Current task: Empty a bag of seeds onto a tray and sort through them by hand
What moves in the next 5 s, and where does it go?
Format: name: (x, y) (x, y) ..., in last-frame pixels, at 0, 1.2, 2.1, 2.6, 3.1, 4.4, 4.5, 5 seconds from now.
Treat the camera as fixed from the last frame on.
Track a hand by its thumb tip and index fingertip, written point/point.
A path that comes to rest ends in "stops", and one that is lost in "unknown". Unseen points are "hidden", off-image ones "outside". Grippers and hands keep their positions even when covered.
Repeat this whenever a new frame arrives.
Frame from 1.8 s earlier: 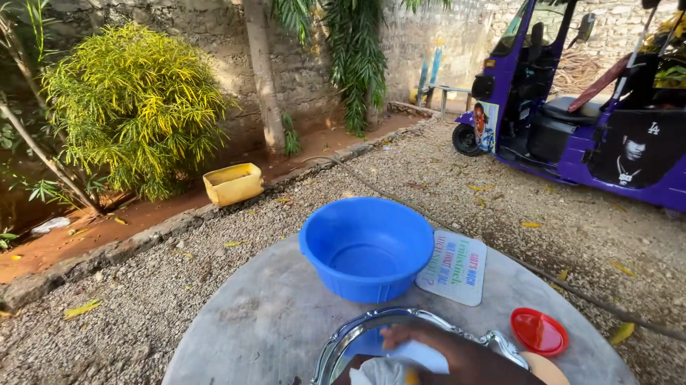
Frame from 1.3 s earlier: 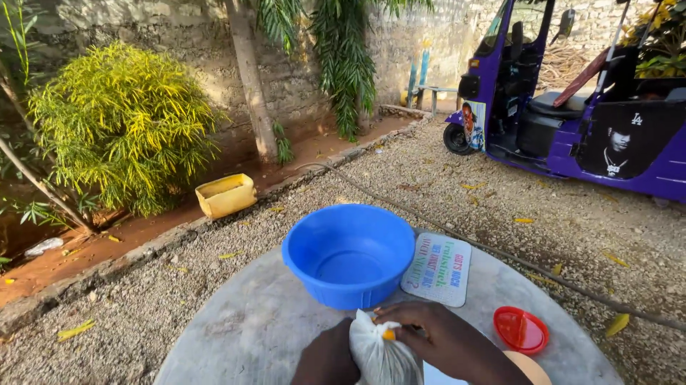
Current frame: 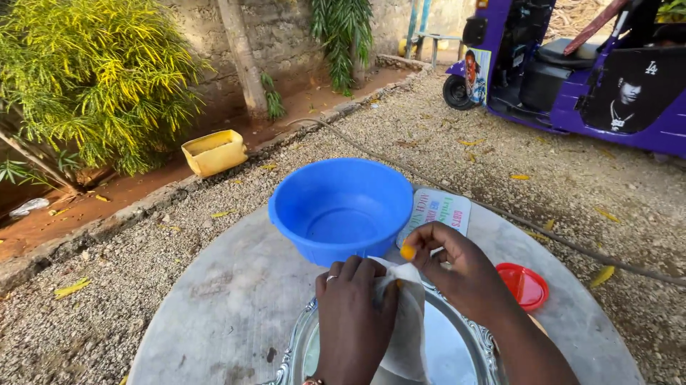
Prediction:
left hand: (394, 286)/(385, 280) (375, 275)/(384, 281) (390, 288)/(387, 277) (387, 290)/(386, 277) (393, 289)/(384, 280) (395, 290)/(384, 277) (395, 289)/(385, 277) (387, 286)/(381, 275)
right hand: (408, 257)/(406, 253) (399, 267)/(396, 262) (406, 257)/(403, 257) (402, 271)/(384, 264) (400, 277)/(387, 275) (396, 271)/(387, 272) (396, 268)/(389, 270) (396, 266)/(383, 261)

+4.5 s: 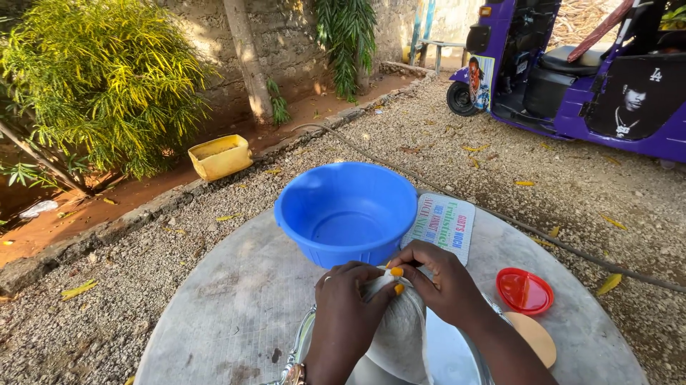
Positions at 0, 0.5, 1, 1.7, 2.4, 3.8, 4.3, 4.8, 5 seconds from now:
white mesh seed bag: (400, 334) (398, 332) (400, 327) (398, 332) (398, 333) (400, 331) (398, 317) (397, 324) (386, 340)
left hand: (398, 287)/(388, 276) (390, 284)/(384, 274) (393, 282)/(386, 272) (390, 284)/(387, 275) (385, 289)/(387, 285) (382, 287)/(376, 281) (363, 284)/(374, 276) (370, 336)/(378, 327) (347, 342)/(353, 336)
right hand: (399, 267)/(392, 268) (399, 265)/(386, 260) (400, 261)/(392, 261) (403, 271)/(390, 267) (426, 247)/(415, 232) (397, 281)/(384, 271) (411, 247)/(405, 243) (402, 255)/(385, 251) (381, 272)/(364, 277)

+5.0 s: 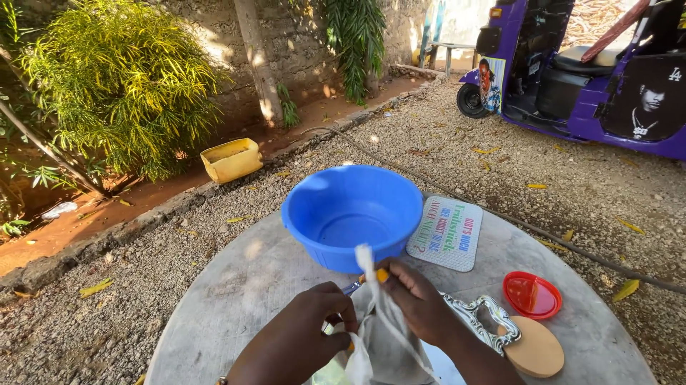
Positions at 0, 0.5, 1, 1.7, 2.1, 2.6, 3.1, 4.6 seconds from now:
white mesh seed bag: (386, 342) (380, 340) (426, 307) (416, 337) (410, 346) (422, 345) (420, 338) (447, 316)
ornate silver tray: (429, 366) (429, 366) (429, 366) (429, 366) (392, 382) outside (374, 384) (401, 365)
left hand: (347, 343)/(353, 337) (337, 317)/(344, 319) (371, 300)/(375, 297) (363, 342)/(366, 343) (331, 325)/(347, 319) (327, 313)/(336, 312) (332, 313)/(337, 314) (399, 308)/(397, 304)
right hand: (382, 275)/(366, 279) (401, 375)/(370, 303) (437, 336)/(417, 263) (429, 355)/(400, 318) (422, 353)/(400, 320) (426, 376)/(393, 325) (414, 336)/(408, 325) (438, 316)/(415, 288)

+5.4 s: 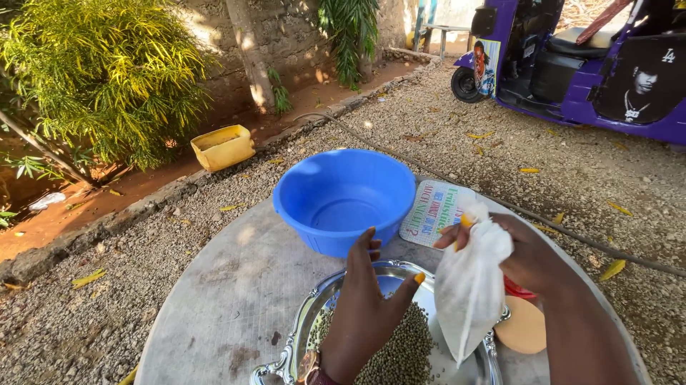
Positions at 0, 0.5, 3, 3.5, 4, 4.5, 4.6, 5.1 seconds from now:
white mesh seed bag: (469, 287) (460, 279) (246, 303) (253, 302) (259, 304) stops
pile of green seeds: (388, 348) (388, 348) (388, 348) (388, 348) (388, 348) (369, 339) (370, 336) (381, 336)
left hand: (418, 280)/(373, 231) (481, 335)/(420, 248) (231, 321)/(211, 313) (257, 323)/(235, 334) (265, 306)/(249, 297) (252, 286)/(249, 269) (260, 291)/(257, 273) (272, 298)/(268, 273)
right hand: (463, 242)/(450, 244) (464, 222)/(456, 225) (552, 336)/(548, 341) (433, 276)/(439, 264) (424, 272)/(433, 275) (366, 337)/(362, 312) (364, 362)/(356, 342) (416, 305)/(409, 308)

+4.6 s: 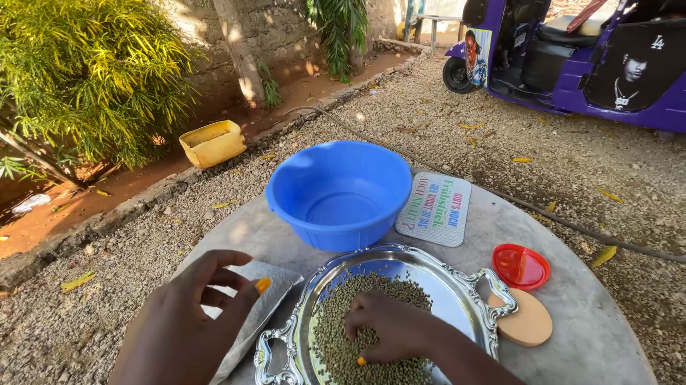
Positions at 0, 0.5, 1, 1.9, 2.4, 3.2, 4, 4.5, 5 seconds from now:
pile of green seeds: (370, 332) (381, 331) (385, 329) (378, 326) (387, 325) (391, 329) stops
left hand: (254, 290)/(250, 271) (267, 297)/(262, 271) (312, 306)/(299, 279) (397, 329)/(392, 320) (384, 324)/(381, 316) (384, 321)/(389, 301) (384, 316)/(395, 298) (385, 322)/(397, 298) (376, 305)/(378, 292)
right hand: (364, 358)/(355, 338) (415, 298)/(408, 301) (426, 307)/(421, 302) (402, 301)/(391, 309) (403, 318)/(399, 323) (398, 292)/(390, 298) (405, 276)/(392, 288) (396, 283)/(386, 290) (404, 288)/(388, 281)

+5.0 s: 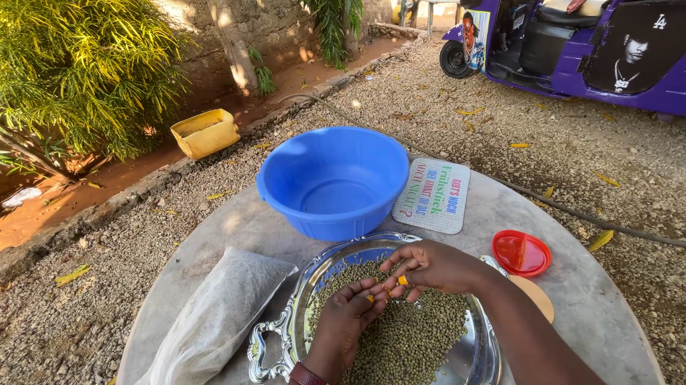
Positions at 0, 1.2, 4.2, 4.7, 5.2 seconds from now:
pile of green seeds: (391, 323) (398, 315) (371, 321) (402, 315) hidden
left hand: (373, 296)/(375, 282) (357, 293)/(363, 275) unknown
right hand: (402, 278)/(385, 271) (434, 241)/(425, 234) (423, 336)/(415, 329) (414, 268)/(402, 263) unknown

